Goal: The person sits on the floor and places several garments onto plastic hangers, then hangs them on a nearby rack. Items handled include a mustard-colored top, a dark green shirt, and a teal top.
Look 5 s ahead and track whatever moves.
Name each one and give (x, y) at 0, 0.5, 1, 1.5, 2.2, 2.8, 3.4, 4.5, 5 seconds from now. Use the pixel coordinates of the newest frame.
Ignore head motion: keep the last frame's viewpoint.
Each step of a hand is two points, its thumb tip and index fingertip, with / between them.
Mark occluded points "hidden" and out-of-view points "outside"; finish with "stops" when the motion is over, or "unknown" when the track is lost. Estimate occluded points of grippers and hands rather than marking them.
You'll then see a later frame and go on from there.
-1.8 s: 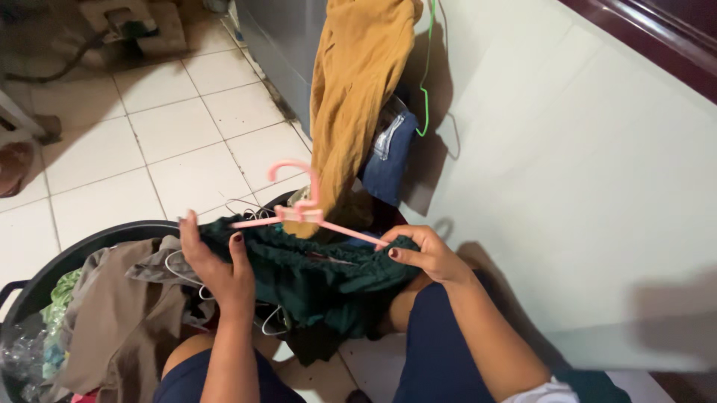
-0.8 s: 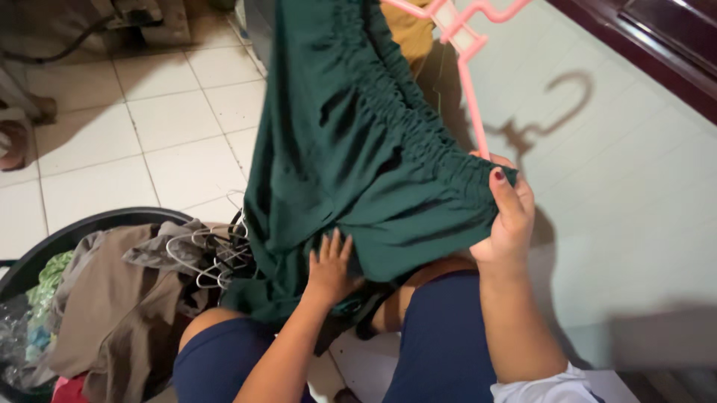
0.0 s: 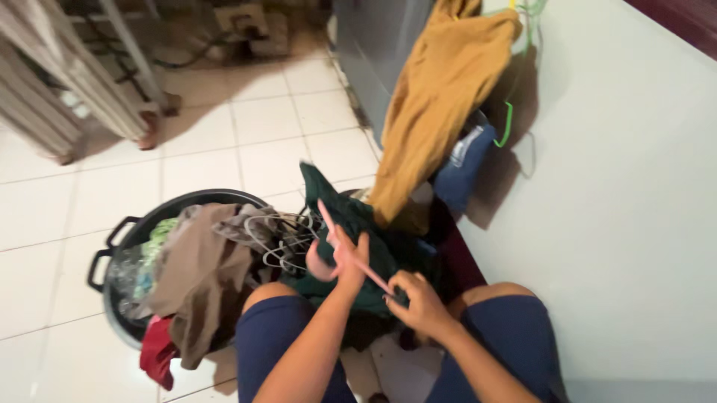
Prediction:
dark green trousers: (375, 257) (356, 261) (351, 272) (351, 282) (357, 272) (364, 273) (361, 267) (392, 128) (411, 143)
pink plastic hanger: (342, 246) (410, 254) (390, 276) (388, 281) (416, 266) (423, 258) (370, 226) hidden hidden
left hand: (373, 229)/(345, 217) (382, 244)/(367, 232) (305, 205)/(299, 195) (337, 236)/(326, 216) (301, 215)/(301, 210) (350, 237)/(334, 223) (322, 230)/(307, 218) (372, 250)/(350, 211) (376, 254)/(349, 205)
right hand: (390, 295)/(395, 284) (400, 276)/(399, 269) (387, 286)/(386, 283) (393, 296)/(388, 282) (419, 277)/(411, 277) (427, 269)/(419, 273) (433, 276)/(438, 264) (499, 44)/(482, 39) (494, 108)/(489, 91)

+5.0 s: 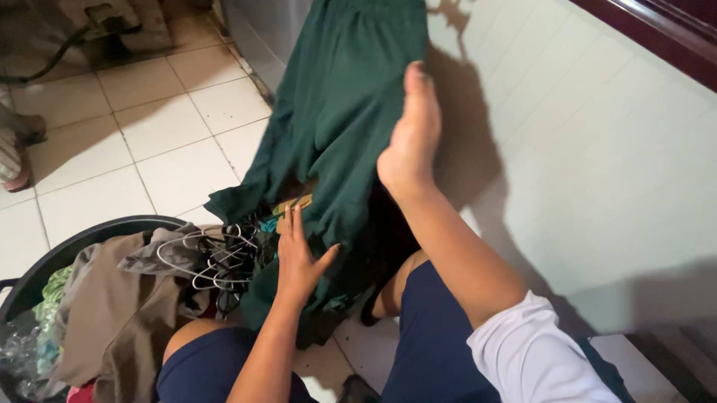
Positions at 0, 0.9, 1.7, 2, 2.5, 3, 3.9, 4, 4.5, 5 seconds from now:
dark green trousers: (342, 129) (471, 269) (401, 162) (396, 169) (403, 202) (406, 200) (442, 172) (436, 176) (412, 164) (392, 148)
pink plastic hanger: hidden (552, 155) (475, 29) outside hidden hidden hidden hidden hidden hidden
left hand: (337, 249)/(295, 206) (357, 258)/(338, 217) (376, 273)/(350, 223) (376, 272)/(351, 226) (380, 260)/(354, 224) (382, 285)/(362, 243) (349, 293)/(332, 263) (346, 294)/(328, 264) (342, 297)/(324, 269) (344, 297)/(328, 277)
right hand: (419, 74)/(410, 55) (681, 283)/(671, 273) (486, 20)/(469, 12) (462, 44)/(456, 46) (391, 147)/(413, 107) (378, 275)/(357, 257) (379, 270)/(378, 269) (368, 262)/(363, 261) (367, 228)/(363, 225) (402, 193)/(399, 183)

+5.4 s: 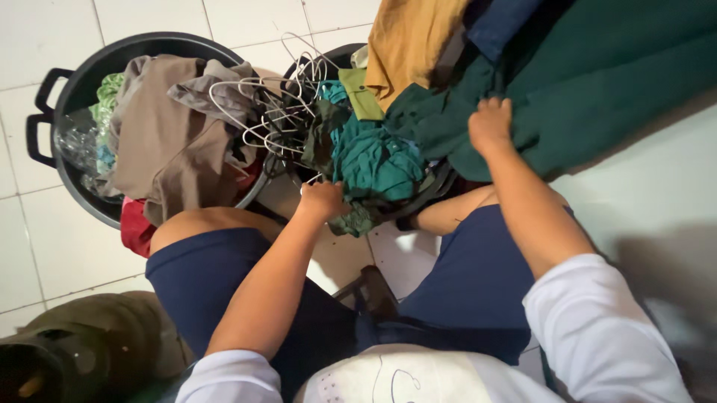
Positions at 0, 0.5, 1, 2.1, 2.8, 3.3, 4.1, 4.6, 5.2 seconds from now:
dark green trousers: (583, 95) (631, 109) stops
teal top: (379, 162) (379, 162) (368, 159) (377, 152) (484, 225) (478, 233) (475, 181) (456, 200) (412, 228)
left hand: (353, 211)/(337, 189) (351, 211)/(336, 194) (360, 216)/(352, 201) (362, 189)/(350, 144) (388, 180)/(383, 136) (272, 123)/(280, 116) (361, 173)/(373, 157) (378, 162)/(377, 127) (410, 182)/(408, 179)
right hand: (479, 124)/(478, 118) (394, 180)/(386, 170) (387, 188)/(385, 180) (369, 161)/(362, 152) (592, 166)/(596, 169) (671, 149)/(652, 137) (539, 113)/(529, 98) (509, 133)/(492, 122) (407, 202)/(400, 174)

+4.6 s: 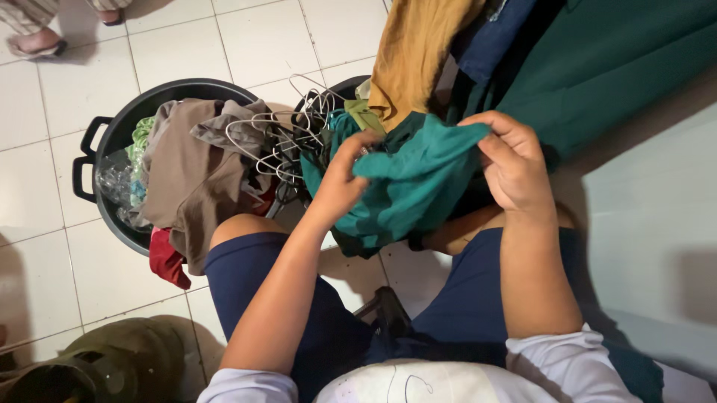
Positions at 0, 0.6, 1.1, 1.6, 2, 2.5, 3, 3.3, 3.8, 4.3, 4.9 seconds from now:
teal top: (409, 179) (382, 211) (433, 172) (434, 182) (437, 185) (436, 184) (439, 187) (438, 186) (437, 190) (423, 187) (384, 213)
left hand: (372, 170)/(369, 139) (400, 186)/(399, 185) (396, 203)/(395, 180) (380, 198)/(387, 178) (383, 190)/(396, 168) (386, 197)/(397, 188) (406, 214)/(402, 205) (404, 196)/(400, 207) (410, 226)/(409, 222) (400, 195)/(399, 199) (395, 180)/(392, 183)
right hand: (480, 134)/(464, 126) (401, 206)/(394, 181) (491, 160)/(466, 140) (505, 166)/(478, 143) (511, 167)/(486, 143) (506, 140)/(499, 125) (509, 137)/(501, 123) (501, 138)/(495, 122) (482, 145)/(472, 131) (463, 158)/(454, 128) (394, 204)/(391, 178)

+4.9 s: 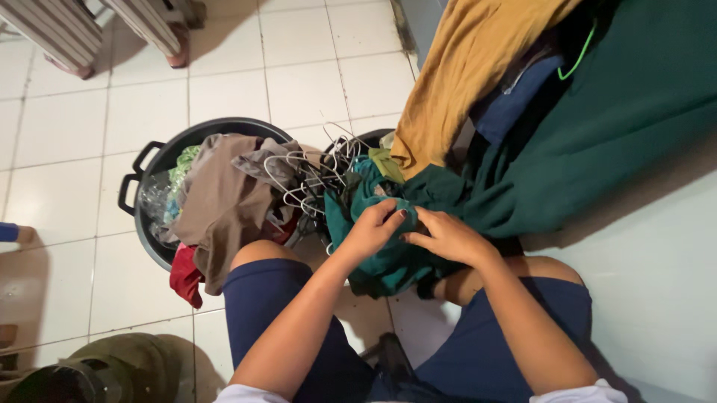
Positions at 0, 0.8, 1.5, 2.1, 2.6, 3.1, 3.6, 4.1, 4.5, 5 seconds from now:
teal top: (394, 246) (381, 232) (382, 232) (385, 233) (384, 236) (383, 237) (383, 238) (383, 239) (375, 238) (375, 239)
left hand: (406, 215)/(403, 218) (408, 227)/(398, 225) (408, 227)/(398, 225) (406, 218)/(396, 215) (402, 207)/(392, 204) (402, 209)/(390, 207) (401, 208)/(390, 206) (401, 207)/(391, 203) (403, 208)/(393, 206) (408, 206)/(399, 201)
right hand: (404, 238)/(402, 213) (410, 236)/(416, 229) (409, 234)/(415, 228) (407, 228)/(416, 226) (399, 228)/(407, 227) (398, 230)/(401, 226) (398, 229)/(402, 226) (398, 229)/(404, 226) (404, 229)/(411, 227) (411, 225)/(420, 186)

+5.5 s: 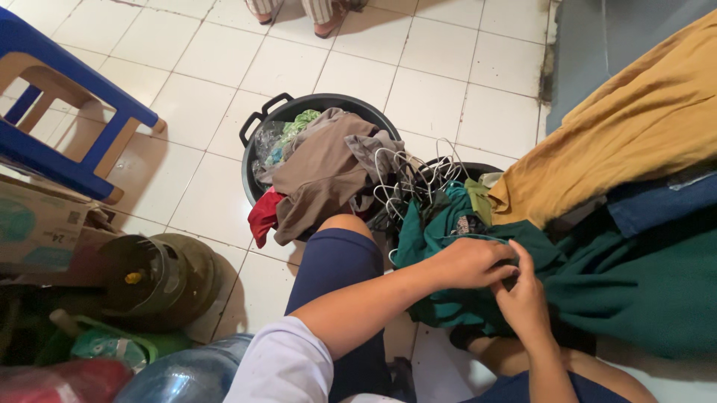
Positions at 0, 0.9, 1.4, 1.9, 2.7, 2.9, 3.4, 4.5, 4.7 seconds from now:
teal top: (459, 269) (471, 273) (541, 313) (567, 357) (531, 266) (521, 271) (516, 269) (495, 272) (483, 278)
left hand: (512, 272)/(510, 260) (497, 259)/(519, 247) (490, 306)/(516, 273) (504, 389)/(488, 388) (501, 239)/(502, 226) (507, 267)/(516, 226) (509, 261)/(494, 256) (506, 268)/(495, 260) (508, 274)/(504, 262)
right hand: (491, 275)/(514, 242) (519, 273)/(515, 262) (656, 360)/(650, 342) (710, 353)/(708, 338) (587, 281)/(591, 266) (569, 298)/(568, 281) (559, 274)/(564, 245) (525, 270)/(528, 251) (513, 284)/(514, 256)

